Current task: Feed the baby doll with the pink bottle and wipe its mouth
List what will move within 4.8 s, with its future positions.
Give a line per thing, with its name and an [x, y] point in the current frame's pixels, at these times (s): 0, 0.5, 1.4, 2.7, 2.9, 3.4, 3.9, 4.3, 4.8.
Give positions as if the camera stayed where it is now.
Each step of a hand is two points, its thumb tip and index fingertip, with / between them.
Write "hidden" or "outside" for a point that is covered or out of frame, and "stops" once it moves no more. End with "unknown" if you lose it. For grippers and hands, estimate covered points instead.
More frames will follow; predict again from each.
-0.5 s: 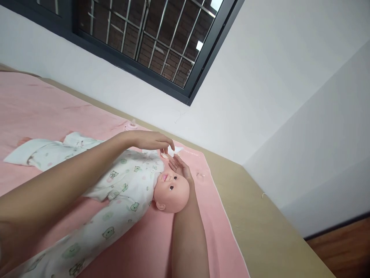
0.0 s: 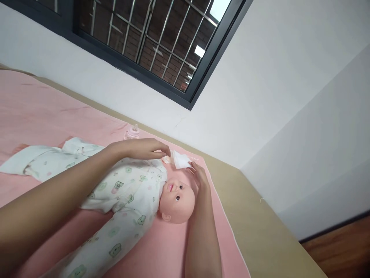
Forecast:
white tissue: [182, 161] [183, 160] hidden [156, 186] [158, 185] [161, 181] [163, 188] [167, 191] [169, 187]
left hand: [164, 155]/[169, 157] [170, 154]/[177, 145] [179, 160]/[181, 158] [168, 182]/[159, 177] [169, 179]/[160, 176] [167, 171]/[162, 171] [171, 177]/[163, 176] [172, 180]/[164, 179] [168, 174]/[164, 173]
right hand: [191, 161]/[190, 162] [191, 156]/[189, 152] [179, 152]/[186, 130] [184, 167]/[187, 170] stops

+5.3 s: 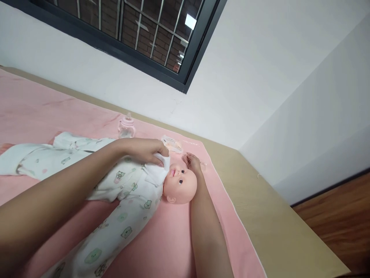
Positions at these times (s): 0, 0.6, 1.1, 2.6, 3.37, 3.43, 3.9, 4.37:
white tissue: [159, 170] [162, 172] [165, 166] [168, 152] [163, 146] [165, 144] [188, 153] [185, 151]
left hand: [162, 164]/[157, 162] [163, 165]/[157, 162] [163, 158]/[161, 160] [167, 144]/[168, 147] [159, 136]/[166, 136] [160, 135]/[166, 134] [146, 126]/[149, 121] [143, 123]/[145, 124]
right hand: [186, 155]/[188, 153] [186, 155]/[188, 153] [186, 155]/[188, 153] [192, 145]/[194, 142] [167, 141]/[172, 139] [169, 141]/[174, 138] [195, 150]/[198, 148] unknown

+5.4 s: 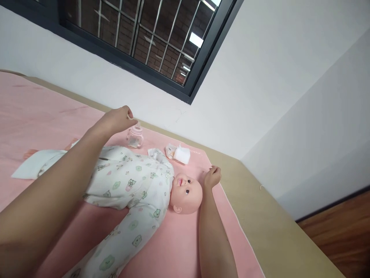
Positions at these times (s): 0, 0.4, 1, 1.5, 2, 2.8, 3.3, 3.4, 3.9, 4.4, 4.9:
pink baby bottle: [135, 136] [135, 136] [154, 135] [164, 135] [184, 148] [190, 145] [210, 165] [209, 167] stops
clear bottle cap: hidden hidden [205, 172] [207, 165] [203, 139] [201, 139] [217, 157] [216, 159] stops
left hand: [137, 121]/[130, 118] [140, 117]/[127, 104] unknown
right hand: [216, 167]/[212, 165] [203, 171]/[210, 168] [205, 173]/[209, 167] [201, 162]/[208, 159] [199, 142]/[207, 127] [187, 146]/[204, 128] [209, 160]/[219, 152] [208, 163]/[217, 154] [208, 164]/[216, 157] [207, 164]/[218, 157] [206, 165]/[222, 159]

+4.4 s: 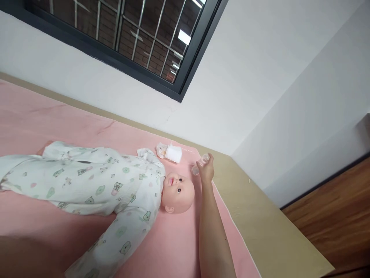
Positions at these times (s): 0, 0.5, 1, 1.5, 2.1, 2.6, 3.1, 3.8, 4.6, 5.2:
left hand: [184, 206]/[191, 204] [181, 197]/[185, 200] [177, 196]/[183, 203] [176, 192]/[186, 202] [177, 198]/[188, 201] [180, 191]/[184, 202] [181, 204]/[189, 208] [178, 193]/[182, 202] [183, 187]/[181, 201] [181, 198]/[187, 203]
right hand: [198, 161]/[209, 154] [198, 162]/[212, 156] [206, 172]/[204, 169] [203, 177]/[199, 172] [203, 176]/[199, 173] [203, 174]/[201, 171] [202, 175]/[201, 171] [203, 175]/[200, 171] [204, 176]/[201, 172] [204, 155]/[210, 154]

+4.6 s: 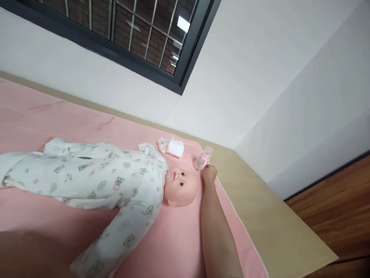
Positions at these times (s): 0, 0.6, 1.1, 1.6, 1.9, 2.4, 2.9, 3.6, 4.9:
pink baby bottle: [202, 161] [202, 160] [203, 153] [174, 139] [164, 142] [159, 145] [157, 146] [160, 143] hidden
clear bottle cap: [208, 153] [209, 152] [212, 148] [195, 130] [182, 132] [177, 136] [175, 138] [181, 137] [196, 162]
left hand: [185, 181]/[184, 195] [185, 192]/[191, 197] [171, 249]/[169, 240] [170, 147]/[174, 123] [164, 151]/[171, 133] [156, 152]/[160, 143] [154, 152]/[159, 144] [158, 150]/[162, 141] unknown
right hand: [207, 170]/[204, 166] [207, 149]/[214, 147] [208, 145]/[216, 143] [188, 131]/[199, 121] [171, 134]/[183, 119] [167, 139]/[175, 124] [166, 141]/[172, 126] [175, 138]/[180, 122] [194, 157]/[199, 156]

